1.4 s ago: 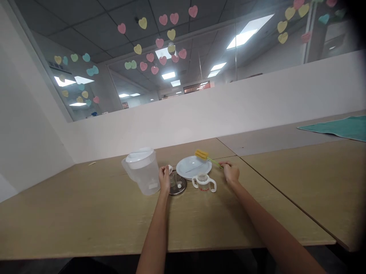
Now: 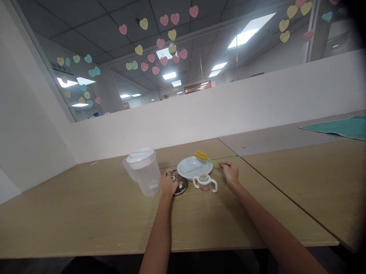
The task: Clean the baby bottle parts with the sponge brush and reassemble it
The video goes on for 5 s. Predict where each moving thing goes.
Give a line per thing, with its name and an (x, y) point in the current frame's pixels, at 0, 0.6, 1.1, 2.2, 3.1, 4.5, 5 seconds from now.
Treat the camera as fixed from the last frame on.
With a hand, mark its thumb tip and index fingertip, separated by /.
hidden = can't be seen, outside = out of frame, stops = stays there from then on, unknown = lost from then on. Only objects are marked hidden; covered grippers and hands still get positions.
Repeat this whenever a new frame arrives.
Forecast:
yellow sponge brush with green handle: (209, 160) (211, 159) (210, 159) (209, 159) (212, 148) (201, 163) (225, 159)
baby bottle with white handles: (205, 183) (205, 183) (205, 183) (205, 183) (193, 172) (188, 170) (178, 170)
left hand: (175, 178)/(173, 172) (175, 179)/(173, 175) (175, 179)/(174, 175) (204, 183)/(202, 168) (197, 180)/(190, 169) (186, 174)/(194, 168) (178, 174)/(182, 166)
right hand: (222, 166)/(218, 164) (224, 165)/(220, 164) (223, 166)/(219, 164) (222, 165)/(219, 164) (221, 156)/(224, 157) (211, 158)/(212, 158) (238, 157)/(242, 162)

